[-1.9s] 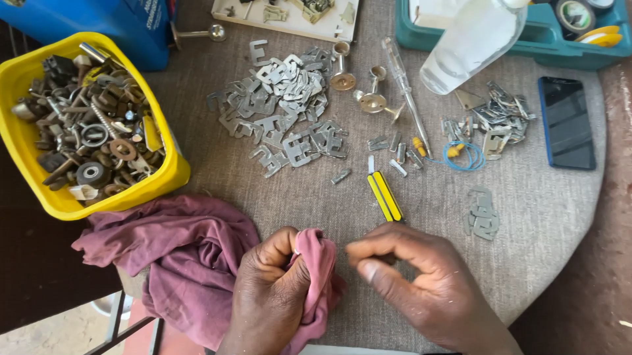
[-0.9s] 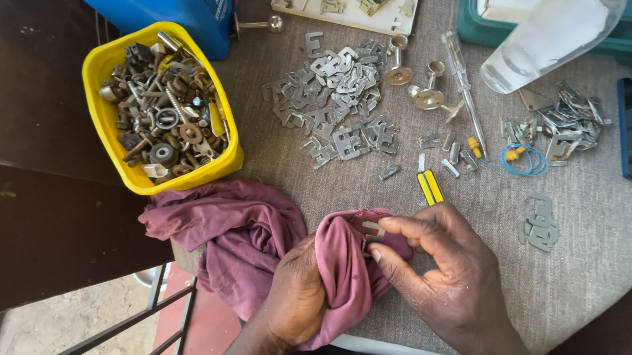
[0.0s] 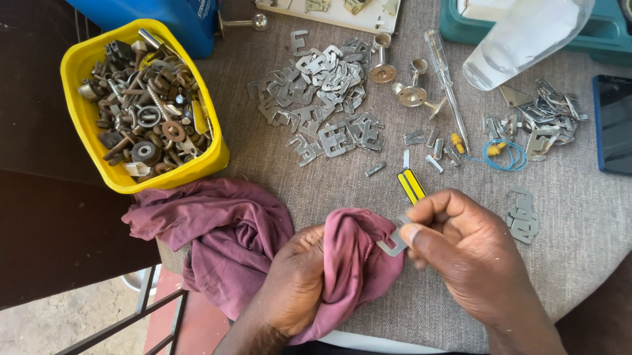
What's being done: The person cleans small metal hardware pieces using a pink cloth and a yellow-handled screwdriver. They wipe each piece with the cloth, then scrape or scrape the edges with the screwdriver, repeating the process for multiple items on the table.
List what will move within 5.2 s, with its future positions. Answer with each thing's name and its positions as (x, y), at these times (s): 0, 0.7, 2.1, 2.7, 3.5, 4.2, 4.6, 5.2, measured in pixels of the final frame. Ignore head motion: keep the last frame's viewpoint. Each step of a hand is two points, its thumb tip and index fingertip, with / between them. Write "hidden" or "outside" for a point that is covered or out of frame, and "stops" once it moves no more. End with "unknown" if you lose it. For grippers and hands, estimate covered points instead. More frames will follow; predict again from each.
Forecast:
pink cloth: (245, 250) (242, 247) (224, 239) (211, 244) (222, 244) stops
yellow-handled screwdriver: (414, 189) (414, 189) (414, 189) (414, 189) (485, 205) (553, 255) (570, 257) (547, 260)
E-shaped metal plate: (396, 238) (386, 249) (561, 216) hidden hidden hidden hidden hidden
E-shaped metal plate: (334, 141) (334, 141) (334, 141) (334, 141) (334, 141) (340, 152) (404, 242) (389, 220)
left hand: (356, 237)/(367, 249) (362, 228)/(368, 234) (321, 213)/(334, 216) (305, 214)/(297, 213) (303, 175)/(312, 146) (328, 156)/(331, 148) (404, 242)/(404, 227) (379, 221)/(381, 210)
right hand: (406, 234)/(409, 221) (399, 251)/(385, 214) (587, 211)/(568, 190) (465, 196)/(460, 187) (496, 214)/(461, 173) (503, 266)/(516, 248) (521, 249)/(504, 236) (474, 241)/(464, 225)

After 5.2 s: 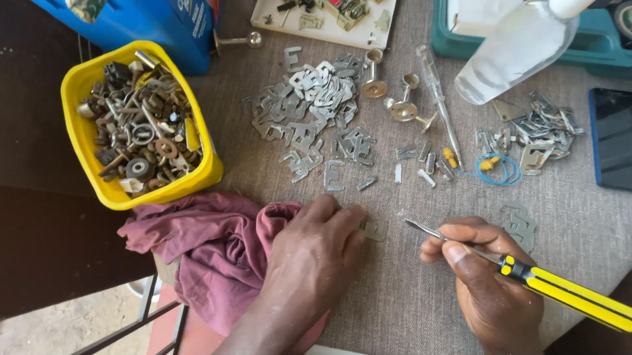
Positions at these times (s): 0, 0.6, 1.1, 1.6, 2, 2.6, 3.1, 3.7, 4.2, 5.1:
yellow-handled screwdriver: (517, 270) (460, 293) (440, 284) (445, 284) (470, 280) (449, 284) (441, 281) (445, 279) (450, 268) (449, 282)
left hand: (360, 230)/(363, 219) (374, 232)/(358, 239) (374, 229)/(358, 237) (371, 231)/(356, 237) (371, 230)/(359, 232) (371, 232)/(366, 234) (369, 238)/(366, 237) (372, 232)/(363, 236) stops
right hand: (453, 250)/(445, 235) (406, 251)/(422, 265) (395, 245)/(404, 254) (397, 246)/(405, 255) (418, 242)/(434, 254) (402, 246)/(411, 258) (400, 242)/(406, 248) (400, 243)/(410, 253) (403, 237)/(411, 243) (404, 246)/(413, 257)

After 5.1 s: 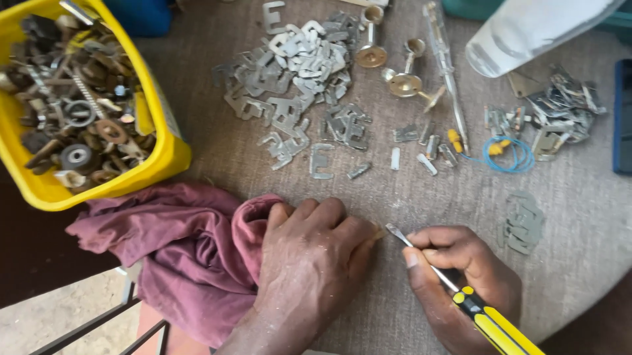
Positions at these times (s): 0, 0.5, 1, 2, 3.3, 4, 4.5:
yellow-handled screwdriver: (469, 303) (498, 301) (499, 302) (469, 323) (460, 300) (461, 295) (515, 294)
left hand: (377, 236)/(367, 238) (352, 234)/(367, 216) (387, 249)/(363, 237) (379, 235)/(366, 218) (377, 236)/(365, 221) (379, 237)/(365, 216) (351, 226)/(372, 202)
right hand: (412, 252)/(422, 266) (429, 252)/(444, 263) (430, 253)/(447, 264) (410, 268)/(408, 269) (399, 250)/(407, 254) (401, 248)/(410, 252) (442, 244)/(454, 247)

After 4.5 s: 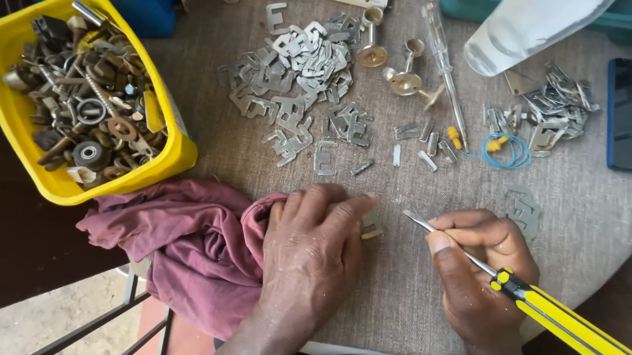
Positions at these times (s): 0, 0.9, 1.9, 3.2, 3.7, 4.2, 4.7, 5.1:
yellow-handled screwdriver: (510, 285) (462, 299) (455, 264) (533, 270) (541, 288) (534, 282) (518, 274) (519, 272)
E-shaped metal plate: (370, 227) (366, 219) (370, 217) (363, 218) (374, 218) (372, 206) (378, 220) (389, 217)
left hand: (350, 221)/(370, 197) (361, 237)/(357, 239) (367, 235)/(362, 237) (341, 242)/(357, 188) (367, 224)/(362, 220) (370, 206)/(366, 186) (374, 215)/(363, 205) (379, 216)/(382, 208)
right hand: (439, 238)/(451, 241) (401, 253)/(407, 249) (394, 232)/(395, 227) (460, 215)/(473, 213) (474, 224)/(490, 224) (463, 223)/(478, 222) (449, 221)/(459, 219) (448, 222)/(457, 219)

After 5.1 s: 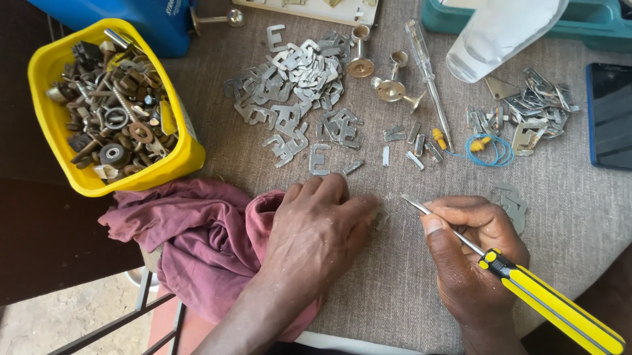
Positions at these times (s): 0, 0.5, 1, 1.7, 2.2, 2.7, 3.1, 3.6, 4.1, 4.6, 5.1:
yellow-handled screwdriver: (498, 264) (450, 276) (446, 268) (446, 266) (445, 259) (446, 249) (455, 266) (454, 272) (453, 268) (434, 282) (439, 276)
E-shaped metal plate: (378, 217) (371, 211) (369, 209) stops
left hand: (369, 216)/(372, 209) (370, 214)/(356, 224) (363, 220)/(354, 228) (363, 219)/(352, 228) stops
right hand: (432, 220)/(440, 217) (399, 233)/(403, 231) (396, 228)/(396, 223) (397, 227)/(396, 223) (395, 223)/(394, 216) (393, 216)/(393, 211) (399, 228)/(398, 224) (398, 232)/(401, 230) (398, 230)/(401, 227) (387, 235)/(391, 232) (387, 233)/(392, 231)

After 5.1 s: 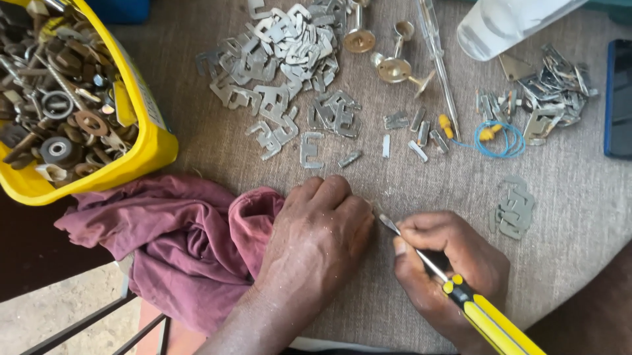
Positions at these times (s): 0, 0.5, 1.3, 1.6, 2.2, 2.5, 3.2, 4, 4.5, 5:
yellow-handled screwdriver: (459, 292) (473, 297) (508, 287) (485, 285) (465, 281) (474, 283) (475, 276) (546, 281) (516, 313) (489, 311)
E-shaped metal plate: (375, 210) (376, 208) (379, 213) (387, 222) (388, 220) (390, 219) (392, 221) (391, 225) (400, 218) (403, 219)
left hand: (369, 214)/(354, 231) (370, 213)/(354, 226) (365, 223)/(381, 205) (388, 230)/(368, 230) (390, 234)/(374, 224) (392, 230)/(371, 233) (391, 228)/(373, 233) (374, 229)/(395, 213) (389, 230)/(401, 210) (390, 239)/(396, 218)
right hand: (399, 239)/(405, 238) (409, 245)/(414, 245) (434, 232)/(444, 231) (420, 232)/(426, 233) (412, 230)/(416, 228) (416, 231)/(416, 231) (416, 228)/(417, 224) (466, 228)/(474, 227) (441, 257)/(445, 254) (426, 252)/(433, 251)

